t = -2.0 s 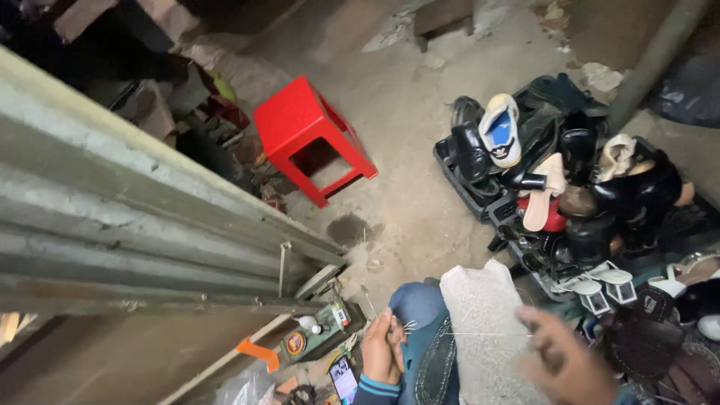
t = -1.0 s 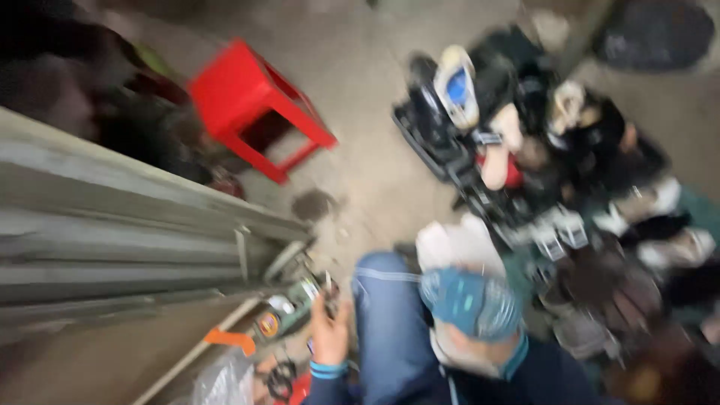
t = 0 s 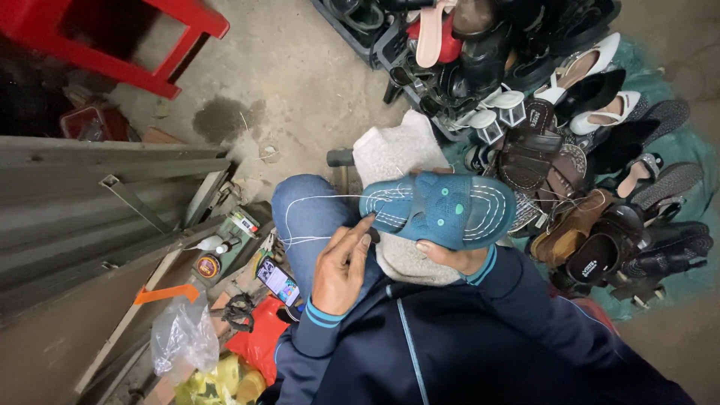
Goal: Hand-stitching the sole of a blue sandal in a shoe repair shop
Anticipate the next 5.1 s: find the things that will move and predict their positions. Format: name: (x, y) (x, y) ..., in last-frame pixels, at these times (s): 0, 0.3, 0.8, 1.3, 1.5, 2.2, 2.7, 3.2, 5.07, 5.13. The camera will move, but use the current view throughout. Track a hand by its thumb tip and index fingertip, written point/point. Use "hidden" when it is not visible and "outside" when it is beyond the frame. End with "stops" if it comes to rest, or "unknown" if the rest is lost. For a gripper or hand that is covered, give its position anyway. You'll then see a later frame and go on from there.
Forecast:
blue sandal with white stitching: (439, 209) (438, 209) (433, 208) (425, 227) (427, 224) (392, 243) (389, 244) (367, 278) (399, 260) (393, 262)
stitching awl: (358, 234) (358, 234) (250, 223) (254, 247) (259, 250) (249, 261) (241, 269) (311, 272) (262, 268) (296, 263)
white stitching thread: (304, 202) (302, 202) (311, 218) (312, 228) (316, 222) (275, 244) (290, 236) (317, 225) (324, 242) (332, 239)
left hand: (365, 238)/(374, 216) (367, 234)/(377, 212) (263, 239)/(254, 222) (268, 256)/(237, 248) (270, 261)/(238, 240) (223, 275)/(178, 274) (227, 275)/(208, 264) (321, 263)/(307, 242) (276, 261)/(261, 251) (312, 251)/(299, 231)
right hand: (431, 223)/(426, 218) (432, 230)/(424, 226) (418, 236)/(433, 204) (380, 257)/(383, 211) (364, 269)/(365, 216) (376, 283)/(388, 205) (376, 277)/(390, 214) (354, 267)/(336, 240) (426, 283)/(426, 259) (424, 291)/(425, 266)

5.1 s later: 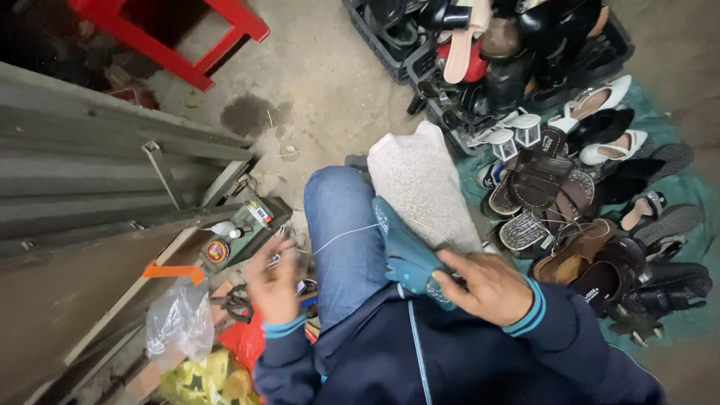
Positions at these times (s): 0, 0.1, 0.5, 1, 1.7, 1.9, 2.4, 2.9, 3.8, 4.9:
blue sandal with white stitching: (414, 256) (409, 259) (419, 261) (392, 249) (391, 251) (385, 253) (416, 238) (406, 240) (440, 233) (424, 232)
stitching awl: (278, 254) (313, 251) (318, 247) (307, 218) (302, 215) (299, 208) (323, 221) (273, 230) (387, 229) (287, 252)
white stitching thread: (340, 236) (349, 233) (372, 232) (364, 229) (355, 229) (355, 227) (353, 231) (338, 210) (345, 212) (343, 234)
left hand: (291, 249)/(279, 237) (329, 241)/(319, 221) (337, 241)/(339, 250) (321, 217)/(315, 231) (316, 211)/(322, 232) (317, 206)/(322, 228) (325, 205)/(328, 233) (287, 219)/(297, 224) (385, 236)/(401, 222) (301, 255)/(295, 244)
right hand: (438, 280)/(440, 258) (436, 288)/(438, 265) (555, 179)/(575, 162) (419, 218)/(420, 222) (418, 201)/(398, 203) (475, 168)/(465, 188) (376, 249)/(385, 196) (398, 238)/(392, 203) (435, 244)/(436, 197) (418, 256)/(422, 211)

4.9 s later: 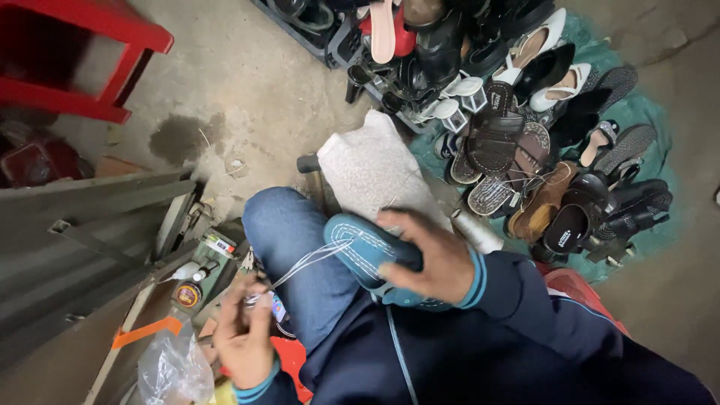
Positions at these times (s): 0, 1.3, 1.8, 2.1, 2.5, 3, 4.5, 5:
blue sandal with white stitching: (380, 262) (356, 243) (353, 260) (353, 260) (353, 260) (378, 257) hidden (370, 275)
stitching awl: (250, 299) (255, 306) (293, 329) (278, 318) (285, 294) (194, 352) hidden (279, 264)
white stitching thread: (306, 261) (301, 252) (306, 314) (340, 287) (338, 272) (270, 279) (327, 223) (299, 249)
left hand: (266, 297)/(256, 288) (287, 302)/(242, 277) (312, 320)/(286, 294) (299, 300)/(271, 269) (311, 270)/(297, 245) (192, 343)/(182, 326) unknown
right hand: (386, 270)/(381, 220) (358, 267)/(361, 215) (316, 312)/(312, 305) (363, 275)/(363, 287) (369, 269)/(358, 269) (367, 243)/(363, 214) (388, 176)/(388, 191) (337, 245)/(335, 201)

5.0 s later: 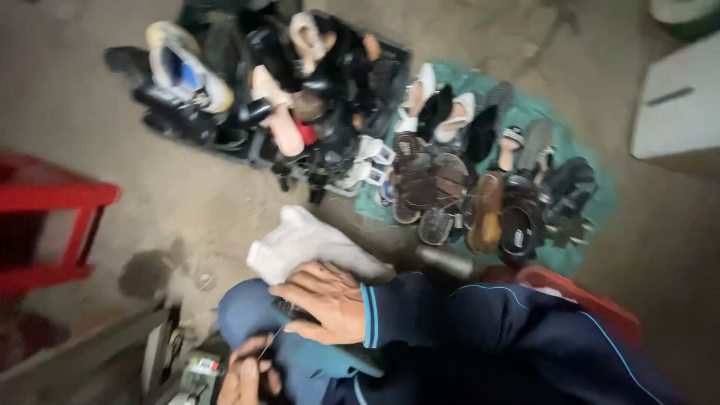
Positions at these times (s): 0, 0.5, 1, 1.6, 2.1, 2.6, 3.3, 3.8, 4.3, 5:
blue sandal with white stitching: (321, 347) (309, 351) (317, 345) (320, 343) (317, 324) (316, 326) (313, 321) (305, 332) (312, 331) (309, 344)
stitching awl: (254, 364) (245, 367) (211, 376) (251, 336) (267, 333) (275, 333) outside outside (286, 340) (283, 366)
white stitching thread: (270, 342) (265, 343) (259, 344) (238, 345) (234, 341) (233, 346) (243, 354) (264, 346) (238, 355) (243, 358)
left hand: (249, 359)/(270, 358) (230, 353)/(251, 367) (205, 371)/(233, 368) (258, 349)/(251, 322) (271, 346)/(268, 322) (280, 342)/(282, 318) outside outside (306, 331)/(305, 316) (301, 352)/(303, 380)
right hand: (288, 329)/(274, 289) (280, 357)/(261, 311) (282, 331)/(264, 307) (285, 316)/(261, 297) (295, 299)/(266, 280) (295, 302)/(266, 282) (293, 287)/(270, 262) (285, 308)/(261, 276) (295, 314)/(286, 285) (324, 327)/(342, 321)

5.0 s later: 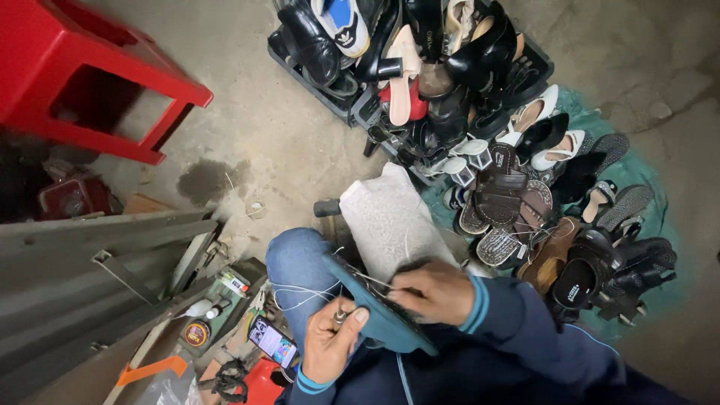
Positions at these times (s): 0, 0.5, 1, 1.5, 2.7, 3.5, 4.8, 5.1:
blue sandal with white stitching: (377, 307) (383, 303) (405, 301) (415, 296) (414, 289) stops
stitching awl: (341, 316) (338, 308) (371, 325) (344, 296) (329, 302) (369, 281) stops
white stitching thread: (306, 292) (307, 287) (318, 294) (307, 279) (295, 281) (328, 270) stops
left hand: (363, 310)/(354, 337) (360, 301)/(354, 315) (400, 322)/(398, 316) (364, 286)/(357, 260) (351, 284)/(358, 296) (370, 288)/(376, 268) (367, 286)/(374, 268) (366, 287)/(371, 270)
right hand: (389, 297)/(406, 299) (471, 207)/(458, 221) (391, 293)/(367, 228) (404, 255)/(374, 234) (394, 241)/(371, 234) (410, 234)/(370, 231) stops

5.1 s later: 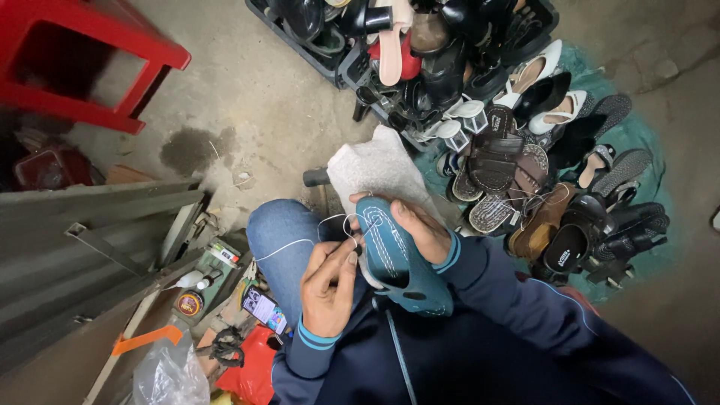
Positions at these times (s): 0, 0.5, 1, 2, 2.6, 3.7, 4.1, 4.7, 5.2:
blue sandal with white stitching: (401, 256) (400, 259) (399, 258) (405, 250) (368, 301) (335, 257) (333, 249) (340, 271) (358, 258)
stitching awl: (354, 249) (353, 248) (329, 259) outside (309, 311) (267, 272) (241, 267) (255, 285) (261, 309)
white stitching thread: (315, 237) (314, 239) (335, 242) (288, 275) (256, 320) (315, 257) (306, 248) (311, 257) (288, 259)
left hand: (352, 258)/(357, 240) (354, 257)/(359, 237) (332, 272)/(328, 243) (118, 387)/(155, 395) (330, 293)/(332, 288) (283, 253)/(302, 250) (264, 242)/(285, 238) (272, 261)/(284, 252) (268, 307)/(273, 286)
right hand: (394, 202)/(354, 200) (394, 203)/(353, 202) (390, 204)/(354, 202) (402, 204)/(385, 174) (361, 286)/(342, 230) (395, 193)/(394, 222) (386, 173)/(394, 141) (319, 264)/(313, 240) (368, 212)/(333, 189)

